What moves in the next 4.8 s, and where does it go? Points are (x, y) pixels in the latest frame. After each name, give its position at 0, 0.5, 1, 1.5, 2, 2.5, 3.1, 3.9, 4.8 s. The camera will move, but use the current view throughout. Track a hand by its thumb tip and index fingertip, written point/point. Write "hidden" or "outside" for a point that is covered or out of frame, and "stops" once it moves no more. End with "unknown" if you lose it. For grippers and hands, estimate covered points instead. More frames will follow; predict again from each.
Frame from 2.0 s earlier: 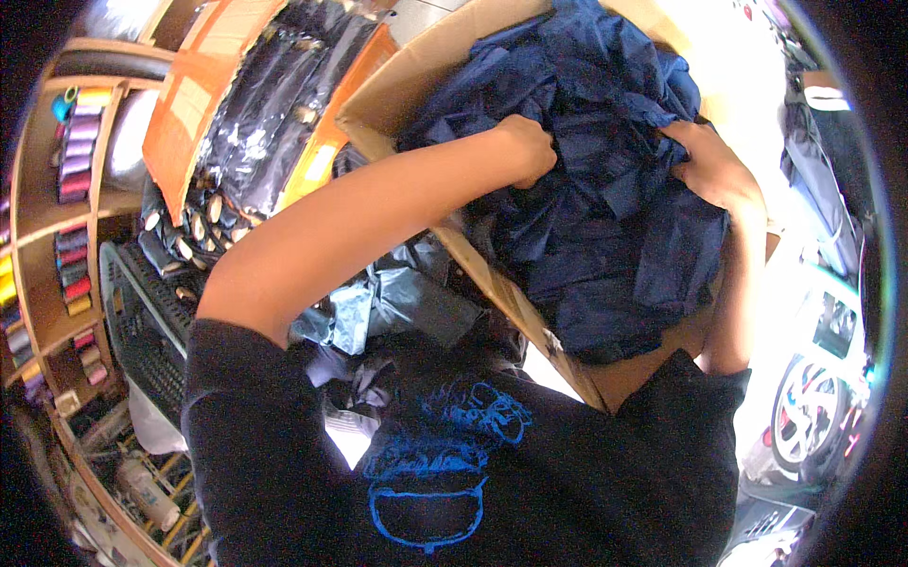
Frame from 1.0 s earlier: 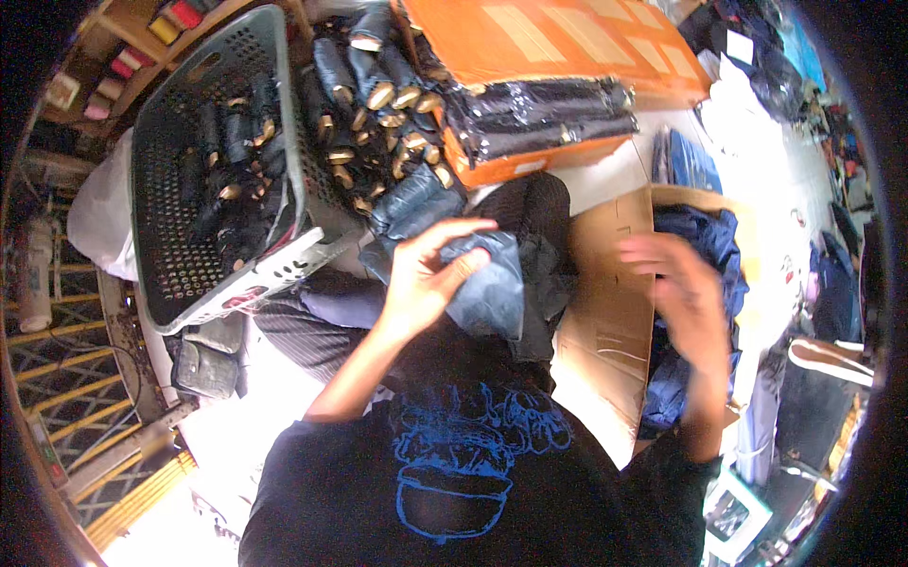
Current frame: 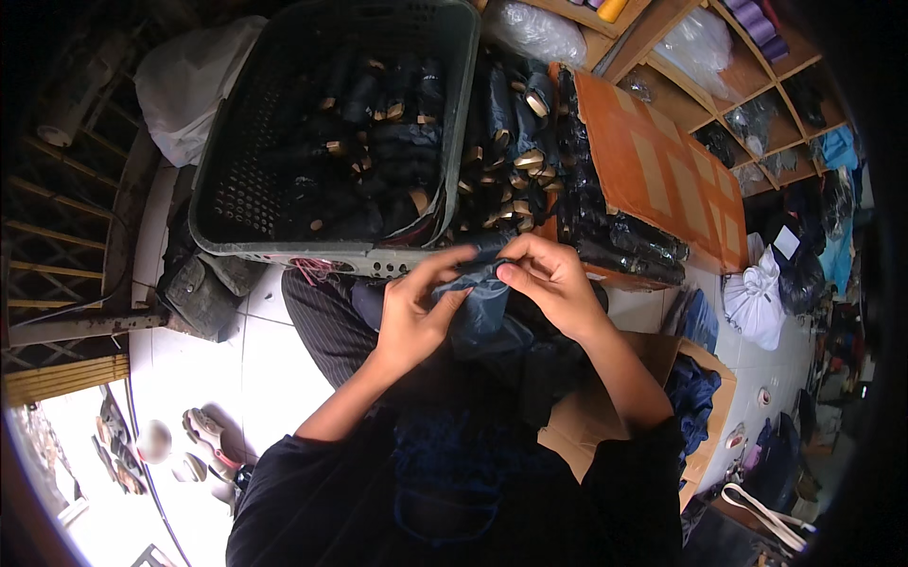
blue-grey umbrella sleeve: (482, 301) (470, 278) (482, 292) (462, 241) (349, 186) (281, 184) (257, 187) (427, 189) (405, 207)
left hand: (467, 290)/(463, 256) (456, 267)/(431, 252) (456, 252)/(452, 236) (424, 194)/(404, 181) (398, 256)/(382, 232) (274, 199)/(263, 191) (240, 200)/(231, 191) (443, 211)/(451, 196) (437, 245)/(447, 222)
right hand: (500, 271)/(501, 268) (475, 238)/(491, 240) (498, 257)/(507, 242) (488, 277)/(494, 281) (397, 240)/(394, 213) (299, 188)/(303, 177) (312, 227)/(310, 187) (512, 273)/(481, 240) (488, 291)/(472, 247)

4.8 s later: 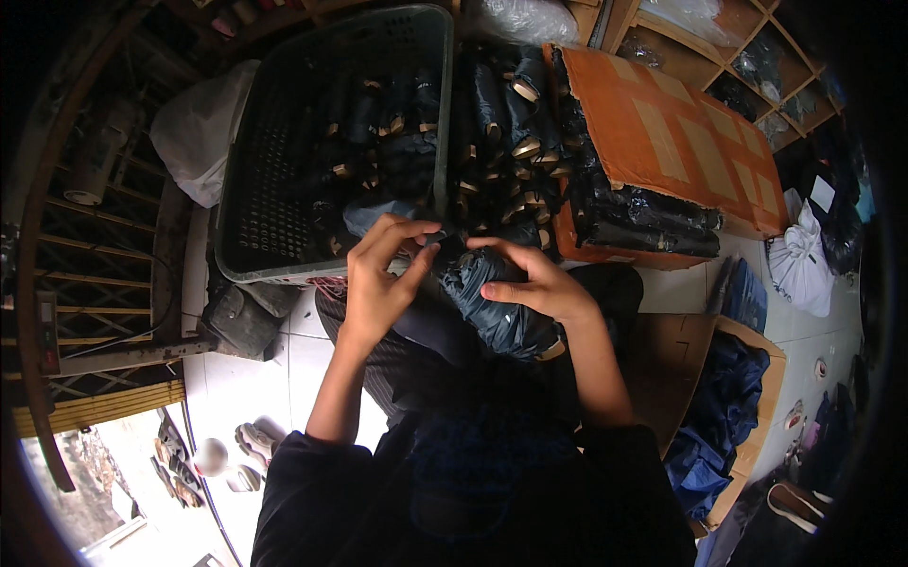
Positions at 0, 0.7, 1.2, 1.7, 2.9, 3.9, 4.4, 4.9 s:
blue-grey umbrella sleeve: (390, 220) (390, 222) (393, 234) (391, 235) (394, 239) (394, 227) (395, 228) (396, 254)
folded dark umbrella with gold handle: (499, 303) (490, 303) (481, 305) (478, 304) (471, 302) (462, 289) (463, 297) (464, 329)
left hand: (428, 251)/(432, 227) (421, 283)/(426, 256) (427, 299)/(425, 281) (417, 293)/(413, 279) (429, 284)/(425, 272) (428, 275)/(425, 259) (419, 265)/(378, 246) (437, 279)/(438, 294)
right hand: (482, 289)/(467, 247) (477, 279)/(464, 242) (466, 279)/(456, 243) (462, 281)/(455, 243) (446, 300)/(455, 243) (445, 293)/(452, 239) (440, 301)/(454, 247) (446, 310)/(472, 255)

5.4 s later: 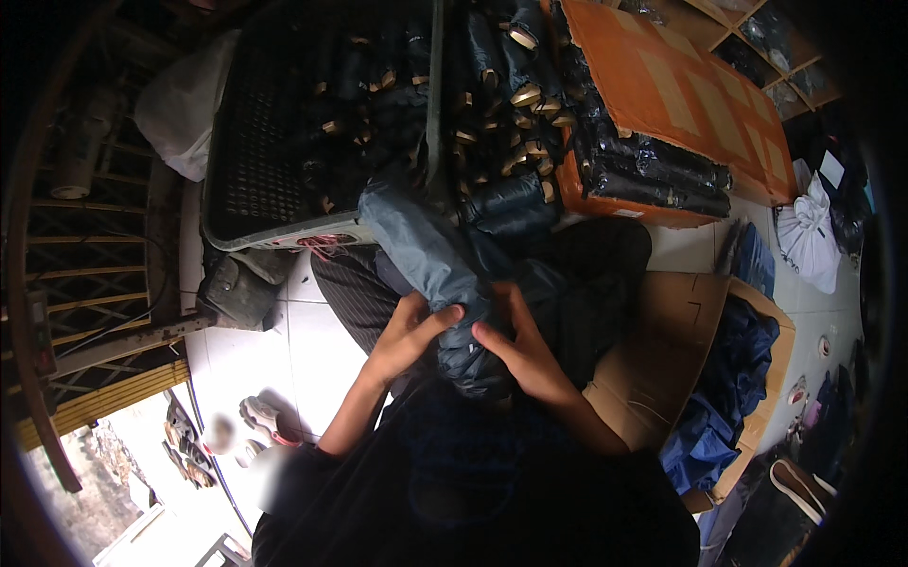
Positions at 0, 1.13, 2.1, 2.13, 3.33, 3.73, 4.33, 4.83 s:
blue-grey umbrella sleeve: (423, 252) (438, 170) (461, 161) (460, 161) (503, 153) (486, 157) (477, 173) (485, 185)
folded dark umbrella with gold handle: (465, 333) (482, 267) (493, 234) (492, 234) (513, 198) (496, 195) (487, 202) (493, 207)
left hand: (457, 308)/(456, 304) (510, 238)/(498, 214) (532, 285)/(539, 244) (526, 286)/(537, 246) (556, 224)/(557, 221) (528, 213)/(526, 190) (542, 226)/(530, 216) (546, 233)/(542, 226)
right hand: (478, 321)/(479, 299) (488, 304)/(489, 264) (507, 291)/(505, 254) (504, 292)/(504, 255) (514, 283)/(509, 241) (506, 273)/(496, 231) (497, 277)/(504, 209) (510, 280)/(503, 230)

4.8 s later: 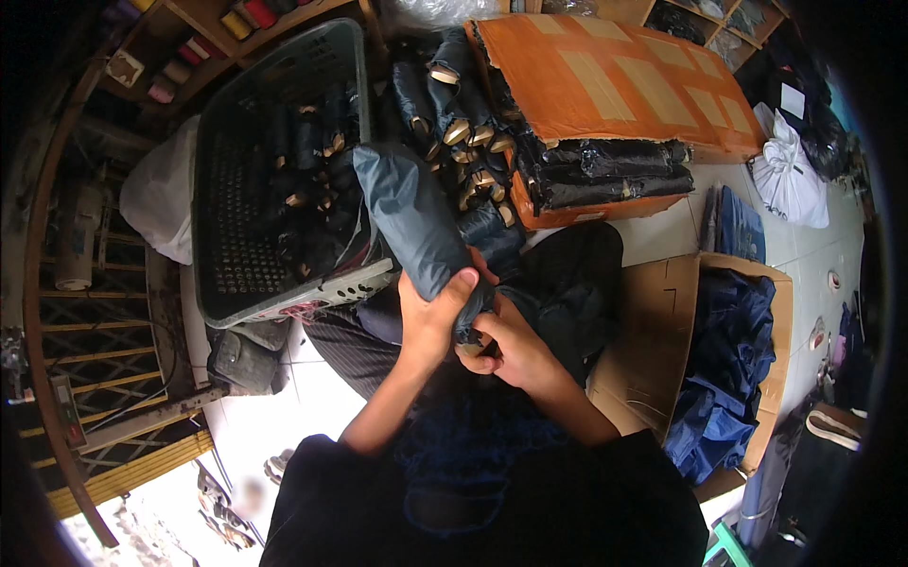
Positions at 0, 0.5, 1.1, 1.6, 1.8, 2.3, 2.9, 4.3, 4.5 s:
blue-grey umbrella sleeve: (418, 234) (420, 241) (428, 238) (403, 236) (405, 235) (429, 233) (484, 216) hidden hidden
folded dark umbrella with gold handle: (430, 252) (429, 252) (432, 247) (410, 242) (410, 242) (431, 240) (483, 216) hidden hidden
left hand: (471, 269)/(475, 260) (467, 299)/(466, 248) (467, 292)/(476, 250) (422, 224)/(405, 209) (420, 215)/(407, 207) (405, 199)/(444, 208) (478, 264)/(466, 246) (439, 295)/(436, 287) (426, 294)/(418, 283)
right hand: (462, 314)/(454, 267) (455, 311)/(468, 251) (450, 310)/(458, 268) (482, 291)/(481, 266) (476, 297)/(467, 287) (502, 293)/(517, 253) (514, 237)/(522, 209) (464, 296)/(458, 253) (466, 297)/(457, 264)

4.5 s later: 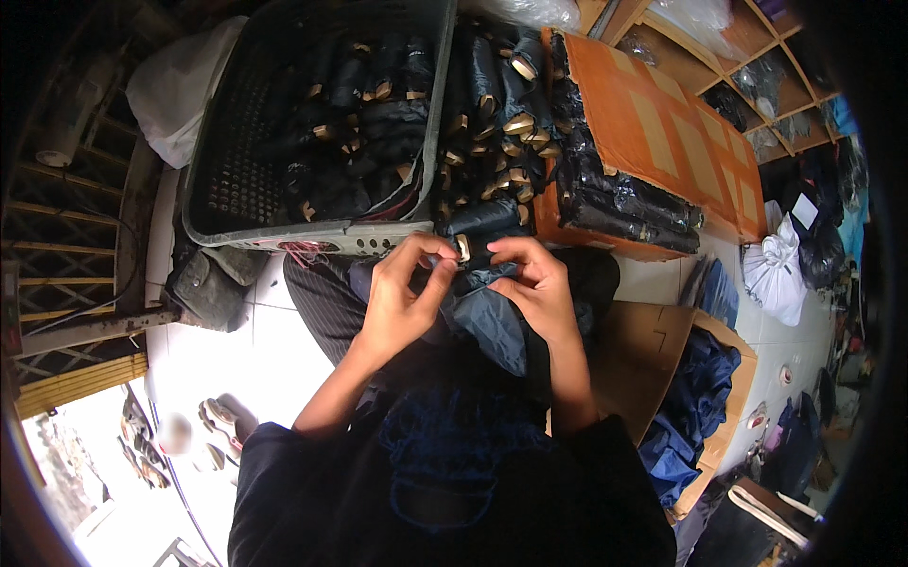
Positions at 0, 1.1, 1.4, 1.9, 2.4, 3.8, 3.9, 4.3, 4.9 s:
blue-grey umbrella sleeve: (490, 312) (484, 219) (504, 222) (528, 212) (505, 242) (494, 271) (491, 260) (499, 246) (479, 269)
folded dark umbrella with gold handle: hidden (374, 190) (384, 183) (502, 319) (542, 323) (520, 344) (519, 340) (502, 323) (492, 324)
left hand: (456, 271)/(452, 258) (354, 212)/(376, 177) (357, 218)/(378, 176) (494, 302)/(523, 298) (491, 295)/(499, 276) (505, 314)/(514, 306) (504, 315)/(513, 304) (496, 279)/(497, 272) (494, 315)/(490, 300)
right hand: (489, 286)/(492, 251) (517, 242)/(525, 218) (529, 255)/(532, 231) (587, 239)/(492, 219) (553, 294)/(521, 265) (506, 315)/(527, 291) (507, 316)/(529, 289) (487, 319)/(521, 286) (488, 348)/(497, 320)

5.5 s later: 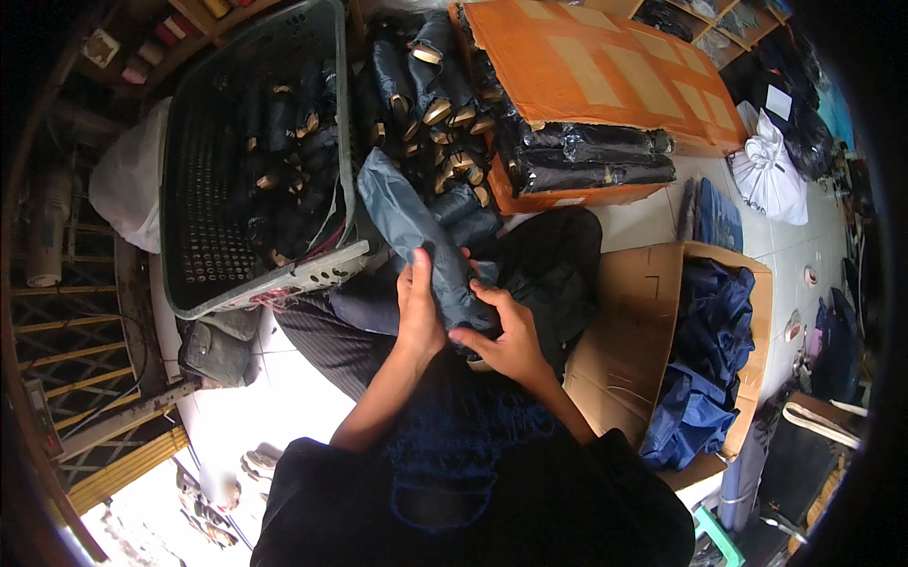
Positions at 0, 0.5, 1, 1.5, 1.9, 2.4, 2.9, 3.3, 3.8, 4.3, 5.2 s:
blue-grey umbrella sleeve: (418, 238) (421, 219) (434, 187) (434, 181) (420, 185) (437, 181) (453, 171) (450, 163) (438, 162) (423, 173) (425, 160)
folded dark umbrella with gold handle: (457, 291) (465, 284) (484, 271) (487, 266) (481, 262) (484, 258) (488, 248) (492, 244) (488, 241) (469, 240) (466, 228)
left hand: (416, 251)/(451, 246) (465, 267)/(471, 250) (457, 257)/(456, 248) (457, 249)/(466, 238) (464, 232)/(463, 226) (462, 233)/(459, 229) (476, 244)/(474, 219) (472, 222)/(470, 215) (450, 211)/(417, 177) (482, 225)/(480, 198) (455, 199)/(472, 194)
right hand: (454, 330)/(472, 288) (463, 317)/(483, 274) (469, 291)/(487, 250) (470, 288)/(482, 246) (469, 287)/(476, 250) (476, 277)/(489, 229) (480, 267)/(498, 224) (483, 263)/(495, 222) (476, 270)/(510, 219) (487, 273)/(486, 235) (485, 263)/(496, 216)

